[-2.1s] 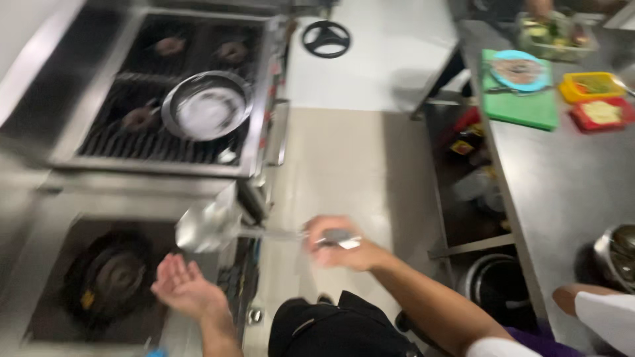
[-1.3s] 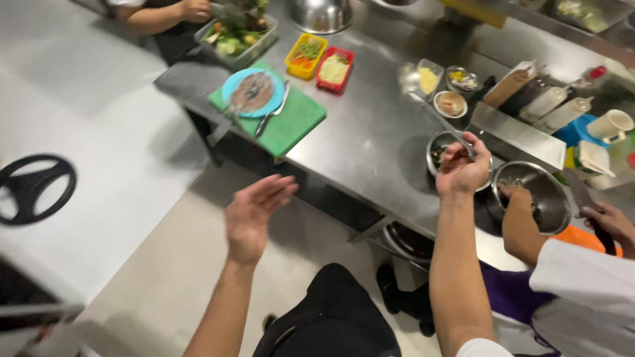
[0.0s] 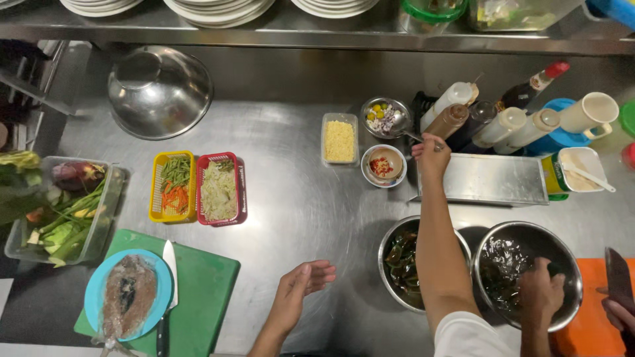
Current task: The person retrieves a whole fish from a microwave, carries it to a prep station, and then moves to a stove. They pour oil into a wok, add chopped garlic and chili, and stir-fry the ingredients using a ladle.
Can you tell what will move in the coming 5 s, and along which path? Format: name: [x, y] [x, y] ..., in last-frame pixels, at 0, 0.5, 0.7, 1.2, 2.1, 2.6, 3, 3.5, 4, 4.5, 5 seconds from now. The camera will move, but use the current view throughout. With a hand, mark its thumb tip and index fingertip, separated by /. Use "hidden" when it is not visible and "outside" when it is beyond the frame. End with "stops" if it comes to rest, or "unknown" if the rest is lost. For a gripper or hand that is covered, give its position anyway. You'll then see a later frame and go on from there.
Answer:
long metal ladle: [410, 135] [414, 139] [397, 151] outside outside outside outside outside outside outside [371, 287]
left hand: [305, 265]/[327, 265] [264, 291]/[293, 282] [220, 304]/[253, 286] outside outside outside outside outside outside outside outside
right hand: [428, 136]/[422, 136] [433, 143]/[428, 139] [427, 159]/[419, 154] outside outside outside outside outside outside outside [445, 320]/[423, 312]

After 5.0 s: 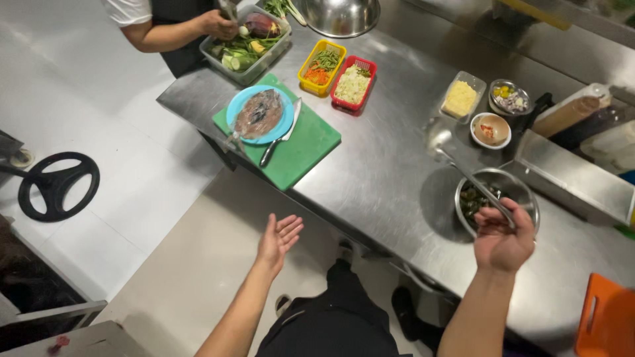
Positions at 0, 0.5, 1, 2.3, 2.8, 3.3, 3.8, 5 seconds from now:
long metal ladle: [468, 176] [534, 140] [536, 149] [474, 116] [483, 114] [400, 140] outside outside
left hand: [270, 219]/[294, 220] [332, 158]/[352, 165] [363, 144]/[380, 154] [397, 175]/[402, 181] [387, 183]/[395, 189] [262, 239]/[276, 222] outside outside
right hand: [523, 216]/[505, 207] [578, 175]/[562, 167] [580, 181]/[568, 175] [486, 114]/[482, 114] [499, 116]/[494, 116] [445, 137]/[432, 138] outside outside

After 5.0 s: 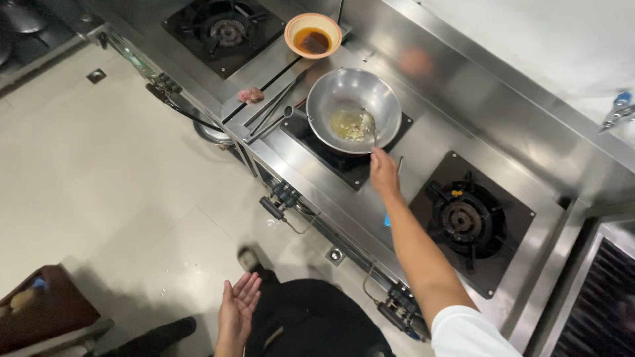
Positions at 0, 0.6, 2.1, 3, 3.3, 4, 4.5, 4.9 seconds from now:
long metal ladle: [374, 139] [375, 128] [348, 147] [337, 134] [331, 142] [345, 148] [327, 126] [341, 146]
small clear plastic bag of raw meat: [255, 94] [255, 94] [251, 94] [254, 87] [276, 80] [287, 83] [311, 89] [348, 81]
left hand: [225, 281]/[250, 273] [158, 139]/[184, 146] [242, 107]/[249, 99] [260, 81]/[271, 84] [275, 76]/[289, 79] [290, 89]/[304, 86] [313, 96]/[323, 93] [347, 93]/[357, 84]
right hand: [375, 155]/[374, 147] [369, 134]/[374, 129] [341, 156]/[344, 156] [326, 153]/[336, 144] [324, 161]/[333, 154] [333, 162]/[343, 158] [318, 142]/[327, 136] [328, 159]/[337, 154]

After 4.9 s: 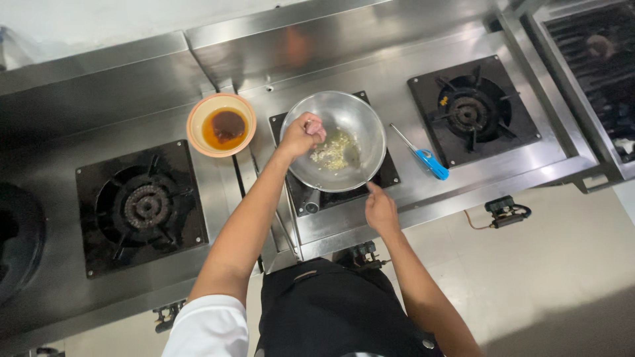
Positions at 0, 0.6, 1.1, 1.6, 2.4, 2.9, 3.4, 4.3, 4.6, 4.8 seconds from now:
long metal ladle: [364, 176] [367, 161] [362, 175] [366, 170] [359, 178] [358, 174] [356, 169] [353, 167] stops
small clear plastic bag of raw meat: [316, 129] [320, 137] [327, 138] [327, 123] [290, 152] [305, 143] [310, 145] [304, 148] [240, 173] [236, 188]
left hand: [323, 138]/[321, 122] [325, 124]/[322, 132] [328, 130]/[320, 133] [329, 117]/[321, 116] [290, 150]/[291, 143] [309, 142]/[311, 136] [311, 143]/[311, 137] [307, 150]/[304, 145] [255, 170]/[250, 164] [247, 186]/[244, 181]
right hand: [371, 197]/[369, 184] [373, 180]/[373, 166] [370, 198]/[369, 182] [375, 193]/[375, 182] [376, 200]/[374, 186] [369, 197]/[369, 185] [366, 187]/[365, 185] [360, 185]/[362, 180] [360, 191]/[362, 185] [360, 194]/[360, 185]

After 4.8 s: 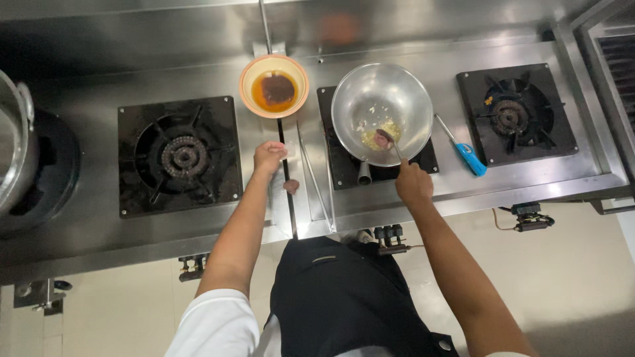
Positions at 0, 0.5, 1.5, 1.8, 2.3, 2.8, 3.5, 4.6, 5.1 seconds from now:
long metal ladle: [397, 151] [397, 153] [396, 168] [405, 162] [407, 153] [393, 156] [403, 158] [409, 169] [413, 157]
small clear plastic bag of raw meat: [280, 152] [291, 162] hidden hidden [288, 164] stops
silver metal wok: [382, 115] [382, 115] [380, 129] [384, 124] [382, 125] [375, 114] [389, 127] stops
left hand: [285, 153]/[283, 148] [296, 164]/[293, 154] [345, 183]/[346, 164] [345, 177]/[343, 163] [343, 174]/[340, 160] [346, 172]/[338, 158] [354, 177]/[344, 166] stops
right hand: [404, 175]/[404, 166] [404, 173]/[404, 170] [398, 190]/[399, 176] [409, 185]/[408, 175] [413, 168]/[413, 164] [404, 179]/[404, 168] [413, 168]/[410, 165] [425, 184]/[421, 174] [419, 174]/[419, 167]

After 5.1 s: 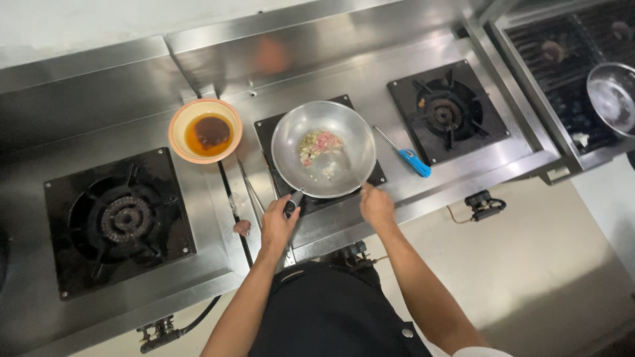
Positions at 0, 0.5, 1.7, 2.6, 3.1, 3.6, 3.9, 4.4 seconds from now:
long metal ladle: [355, 174] [343, 155] [356, 148] [334, 159] [341, 159] [354, 153] [333, 161] [331, 164]
right hand: [363, 189]/[363, 181] [352, 169]/[351, 165] [359, 169]/[359, 165] [352, 180]/[348, 171] [348, 167]/[348, 167] [357, 164]/[356, 162] [341, 164]/[341, 164] [349, 174]/[343, 168]

